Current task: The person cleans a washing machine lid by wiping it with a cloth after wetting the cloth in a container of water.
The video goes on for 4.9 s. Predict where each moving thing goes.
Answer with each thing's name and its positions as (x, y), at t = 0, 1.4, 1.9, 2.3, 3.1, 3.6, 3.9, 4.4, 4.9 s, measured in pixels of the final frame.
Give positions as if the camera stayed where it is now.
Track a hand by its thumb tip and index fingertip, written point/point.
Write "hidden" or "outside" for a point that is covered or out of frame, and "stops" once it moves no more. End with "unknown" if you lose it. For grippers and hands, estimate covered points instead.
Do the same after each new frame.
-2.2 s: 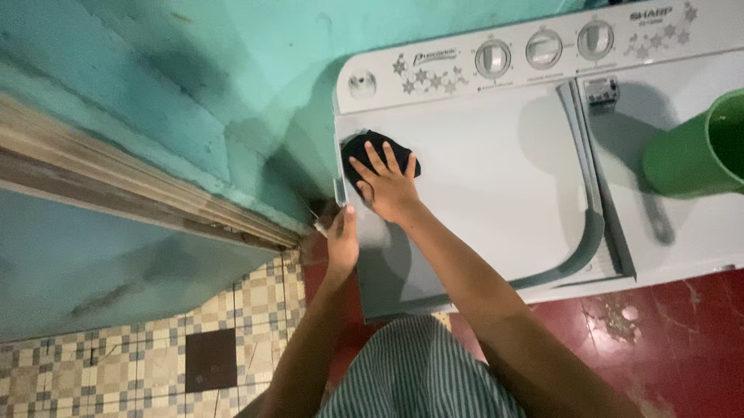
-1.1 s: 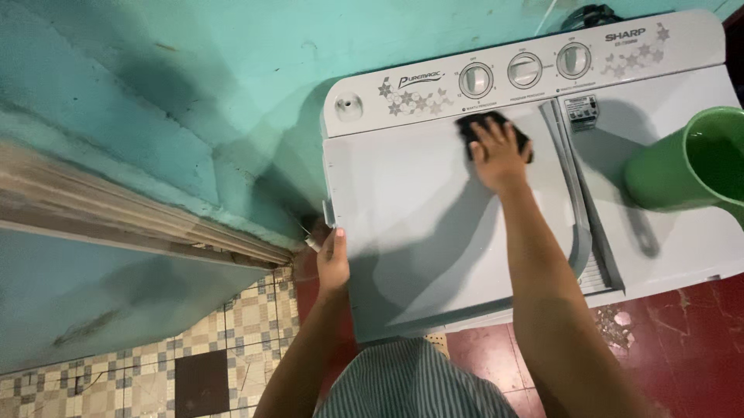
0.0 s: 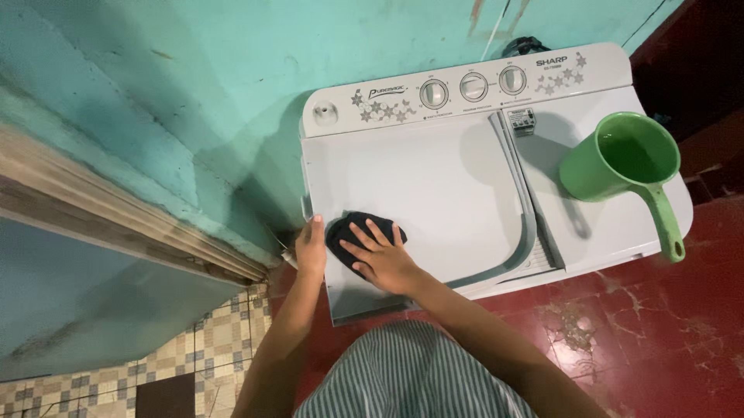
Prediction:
black cloth: (360, 237) (482, 210) (486, 201) (496, 199) (484, 209) (464, 200) (476, 194) (495, 155) (485, 127)
left hand: (317, 219)/(320, 219) (324, 214)/(315, 219) (327, 212)/(320, 216) (324, 214)/(318, 217) (319, 213)/(312, 217) (320, 211)/(313, 215) (318, 211)/(314, 215) (314, 212)/(306, 229) (314, 212)/(310, 222)
right hand: (354, 268)/(342, 244) (464, 237)/(461, 210) (468, 225)/(469, 198) (476, 219)/(479, 192) (466, 237)/(463, 210) (450, 221)/(453, 194) (459, 229)/(455, 201) (475, 172)/(485, 148) (468, 145)/(484, 124)

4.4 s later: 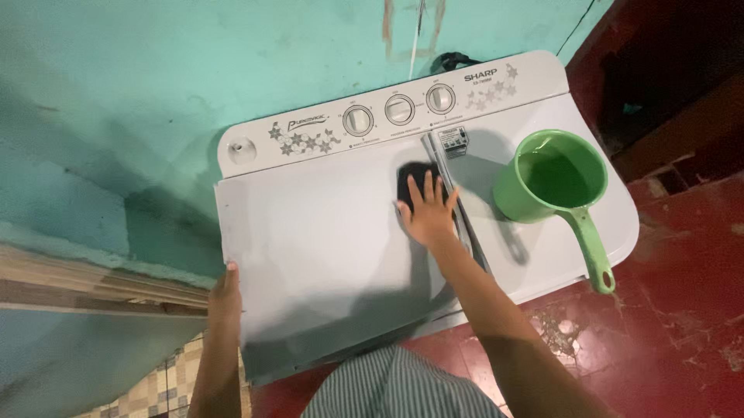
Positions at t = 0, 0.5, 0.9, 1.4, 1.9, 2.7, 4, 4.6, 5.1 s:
black cloth: (420, 182) (409, 153) (439, 235) (392, 301) (302, 281) (290, 308) (277, 263) (270, 225) (266, 206)
white washing machine lid: (344, 253) (338, 251) (341, 236) (348, 232) (365, 234) (363, 235) (369, 234) (374, 236) (371, 229)
left hand: (230, 263)/(233, 275) (227, 263)/(233, 269) (225, 263)/(228, 267) (237, 264)/(244, 261) (245, 265)/(252, 259) (244, 263)/(253, 258) (240, 266)/(254, 267) stops
right hand: (401, 202)/(411, 175) (393, 173)/(410, 150) (427, 265)/(441, 231) (381, 326)/(410, 307) (309, 324)/(294, 290) (298, 348)/(267, 330) (274, 299)/(260, 273) (261, 254)/(250, 234) (255, 233)/(247, 212)

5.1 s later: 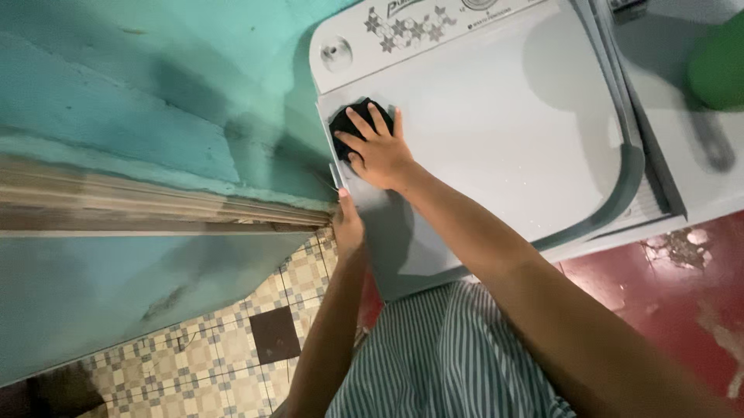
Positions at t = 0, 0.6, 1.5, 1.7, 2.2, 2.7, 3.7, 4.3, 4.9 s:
black cloth: (360, 125) (364, 119) (353, 106) (413, 84) (511, 49) (385, 222) (434, 265) (586, 143) (573, 66)
white washing machine lid: (482, 147) (483, 148) (478, 153) (475, 159) (473, 155) (468, 166) (452, 169) stops
left hand: (342, 194)/(353, 195) (338, 190)/(347, 202) (336, 194)/(352, 190) (338, 195)/(350, 191) (335, 190)/(344, 201) (335, 196)/(351, 192) (330, 193)/(347, 188) (325, 192)/(339, 193) (322, 191)/(338, 198)
right hand: (351, 158)/(340, 134) (343, 145)/(334, 124) (347, 129)/(338, 109) (404, 107)/(396, 86) (486, 82)/(496, 46) (395, 261)/(375, 237) (430, 308)/(425, 301) (541, 181)/(562, 140) (525, 104)/(550, 62)

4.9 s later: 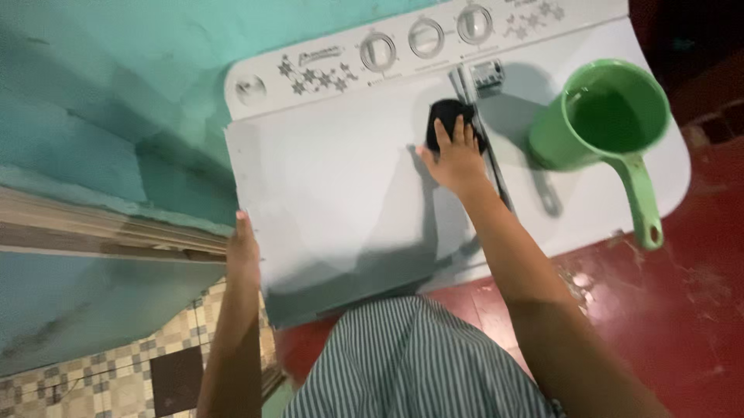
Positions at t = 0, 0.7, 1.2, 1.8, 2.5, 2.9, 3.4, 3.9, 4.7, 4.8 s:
black cloth: (453, 123) (306, 143) (405, 153) (299, 272) (423, 210) (393, 246) (333, 206) (387, 202) (415, 196) (364, 242)
white washing machine lid: (360, 197) (372, 202) (377, 203) (377, 203) (354, 195) (293, 163) (327, 246) (359, 256) (409, 226) (415, 217)
left hand: (237, 214)/(257, 222) (245, 216)/(257, 225) (245, 216)/(257, 227) (248, 217)/(257, 221) (234, 227)/(234, 223) (215, 241)/(183, 209) (301, 250)/(291, 220) (353, 258)/(328, 184) (332, 281)/(324, 262) (338, 275)/(329, 255)
right hand: (419, 149)/(438, 118) (285, 186)/(281, 154) (394, 190)/(386, 161) (321, 315)/(296, 307) (420, 240)/(413, 216) (419, 267)/(406, 231) (380, 271)/(320, 237) (397, 253)/(363, 220) (428, 232)/(396, 208) (389, 274)/(349, 252)

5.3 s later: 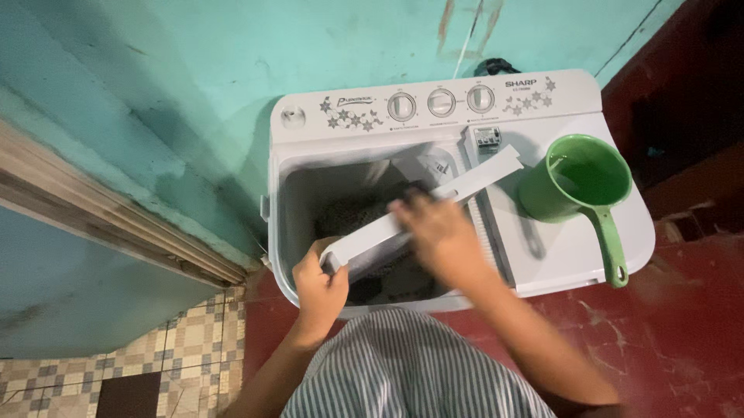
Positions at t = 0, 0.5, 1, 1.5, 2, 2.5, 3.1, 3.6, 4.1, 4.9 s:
black cloth: (414, 197) (474, 171) (477, 163) (460, 157) (406, 175) (405, 215) (333, 198) (488, 82) outside (433, 56)
white washing machine lid: (409, 218) (395, 228) (393, 225) (386, 227) (368, 237) (379, 218) (408, 190) (357, 218) (435, 146) (435, 173)
left hand: (343, 259)/(341, 241) (304, 271)/(303, 260) (295, 269)/(295, 262) (317, 284)/(252, 217) (354, 264)/(341, 227) (341, 276)/(329, 245) (318, 284)/(307, 273) (249, 288)/(249, 283) (372, 202)/(295, 119) (344, 178)/(337, 179)
right hand: (418, 232)/(395, 203) (476, 205)/(461, 175) (478, 194)/(459, 173) (455, 180)/(444, 171) (407, 202)/(397, 206) (406, 237)/(413, 230) (348, 255)/(332, 199) (499, 115)/(489, 86) (518, 27)/(492, 33) (435, 121)/(429, 86)

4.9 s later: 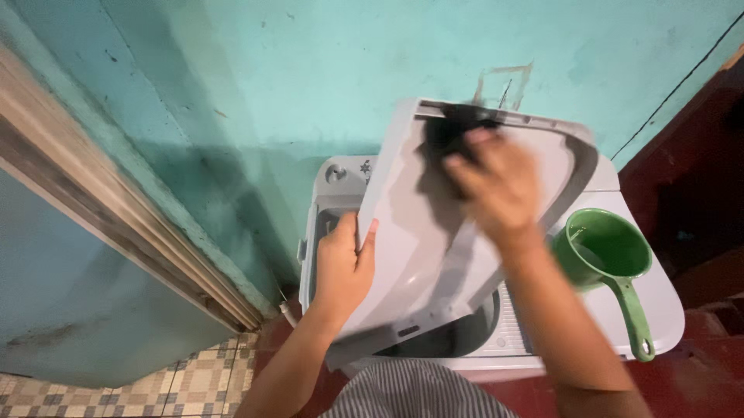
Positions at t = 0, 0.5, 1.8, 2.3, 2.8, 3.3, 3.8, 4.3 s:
black cloth: (456, 135) (410, 158) (402, 138) (377, 139) (595, 144) (567, 172) (582, 225) (539, 64)
white washing machine lid: (453, 226) (438, 245) (410, 243) (445, 247) (418, 245) (409, 256) (395, 172) (456, 104)
left hand: (374, 225)/(368, 225) (340, 233)/(337, 242) (305, 246)/(311, 247) (322, 231)/(328, 223) (302, 225)/(311, 222) (293, 242)/(296, 235) (254, 211)/(261, 224) (341, 127)/(277, 101)
right hand: (455, 183)/(451, 156) (418, 182)/(405, 164) (413, 184)/(393, 149) (389, 183)/(364, 147) (600, 190)/(597, 147) (572, 193)/(561, 163) (539, 221)/(558, 209) (533, 79)/(534, 59)

